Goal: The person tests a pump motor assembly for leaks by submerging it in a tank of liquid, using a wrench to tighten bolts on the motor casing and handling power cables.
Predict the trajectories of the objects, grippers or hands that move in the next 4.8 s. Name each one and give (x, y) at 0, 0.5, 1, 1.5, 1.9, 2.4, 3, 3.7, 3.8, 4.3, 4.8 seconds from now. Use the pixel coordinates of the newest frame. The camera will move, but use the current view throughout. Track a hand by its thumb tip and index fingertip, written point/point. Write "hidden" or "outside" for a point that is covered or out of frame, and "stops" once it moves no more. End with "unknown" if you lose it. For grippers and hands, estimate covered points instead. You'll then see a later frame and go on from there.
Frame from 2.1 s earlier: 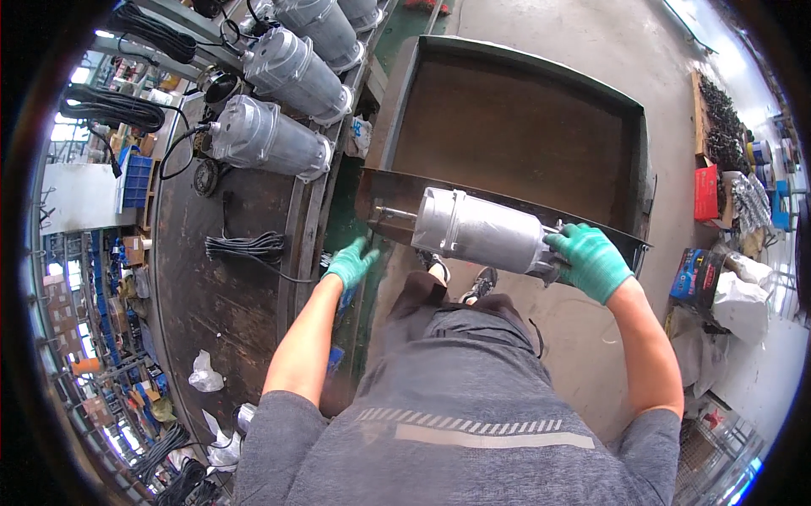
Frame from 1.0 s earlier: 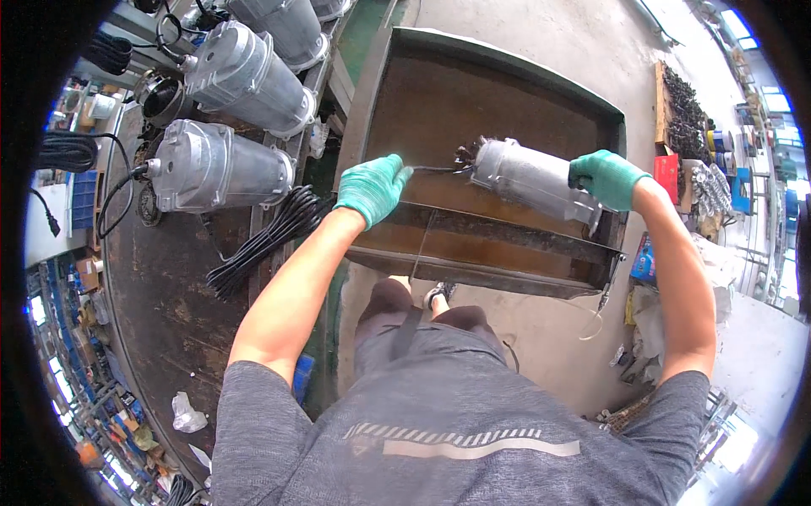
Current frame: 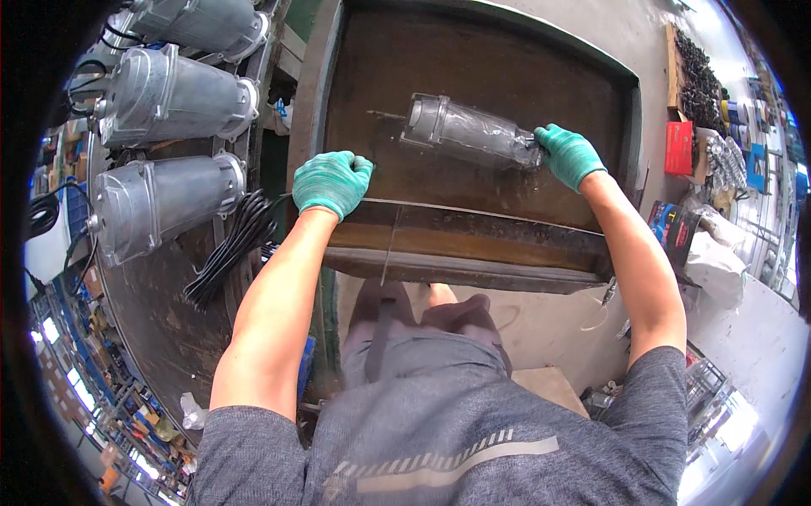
coiled black power cable: (232, 247) (229, 247) (230, 247) (233, 243) (232, 247) (229, 244) (229, 241) (229, 229) (229, 230) (226, 240) (229, 246)
right hand: (546, 148)/(539, 138) (542, 146)/(535, 137) (544, 153)/(533, 143) (543, 155)/(538, 142) (592, 185)/(594, 180) (600, 182)/(600, 186) stops

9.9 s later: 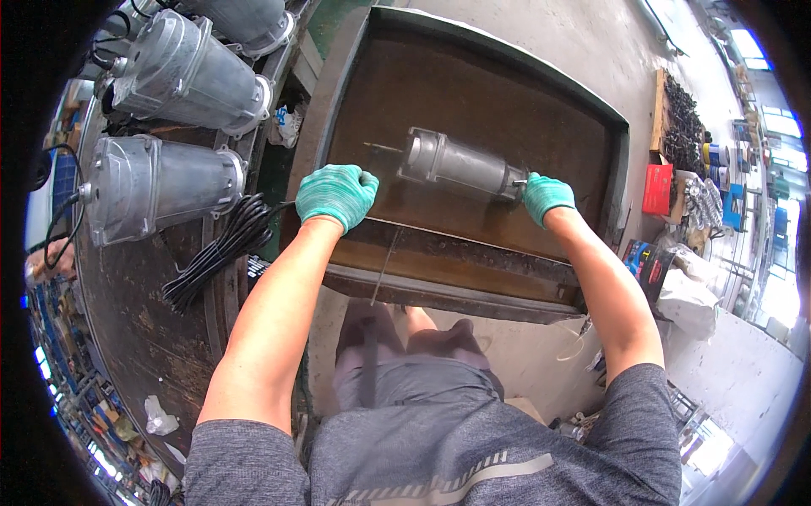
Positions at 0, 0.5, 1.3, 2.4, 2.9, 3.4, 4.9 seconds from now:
silver pump motor assembly: (461, 166) (461, 168) (556, 212) (450, 298) stops
slim metal tube fitting: (383, 148) (385, 149) hidden (334, 267) (328, 247) (348, 255) (357, 253)
metal air valve fitting: (520, 182) (522, 185) (647, 263) hidden hidden (526, 284) (528, 278)
left hand: (364, 176)/(354, 183) (370, 170)/(351, 183) (356, 152)/(336, 167) (182, 301)/(191, 325) (295, 303)/(272, 272) (338, 262)/(336, 241) (353, 231)/(353, 230)
right hand: (532, 188)/(535, 188) (526, 187)/(533, 179) (617, 215)/(605, 196) (532, 306)/(524, 297) (531, 298)/(523, 288) (535, 295)/(536, 289) (541, 302)/(546, 277)

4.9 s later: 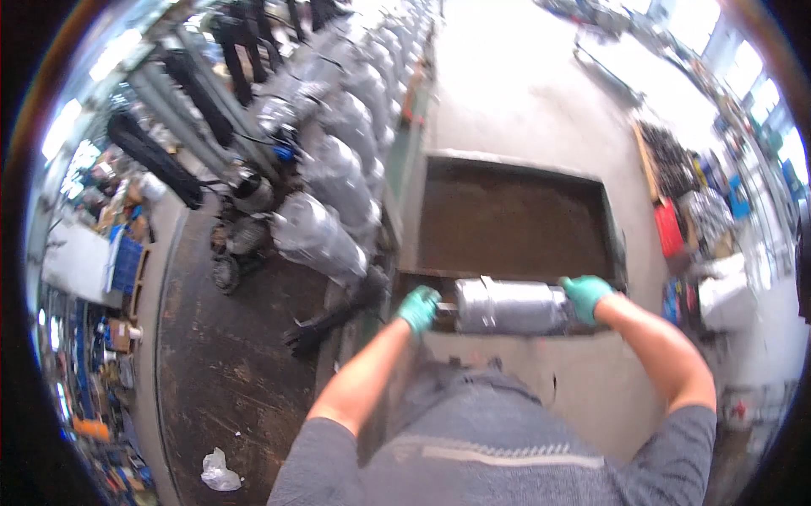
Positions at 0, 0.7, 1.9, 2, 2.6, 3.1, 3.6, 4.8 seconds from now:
slim metal tube fitting: (445, 307) (439, 308) (434, 307) (417, 291) (410, 286) stops
left hand: (439, 295)/(438, 298) (436, 299)/(434, 295) (417, 293)/(415, 313) (403, 283)/(401, 301) (469, 323)/(457, 291) stops

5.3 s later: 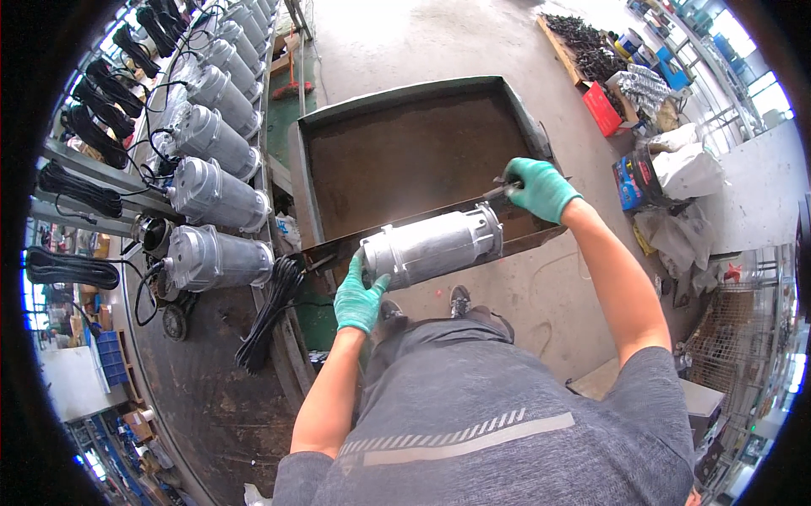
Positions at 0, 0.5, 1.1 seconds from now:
metal air valve fitting: (502, 191) (569, 201) hidden
right hand: (512, 189)/(513, 181) (573, 210)/(574, 210) (536, 195)/(541, 195)

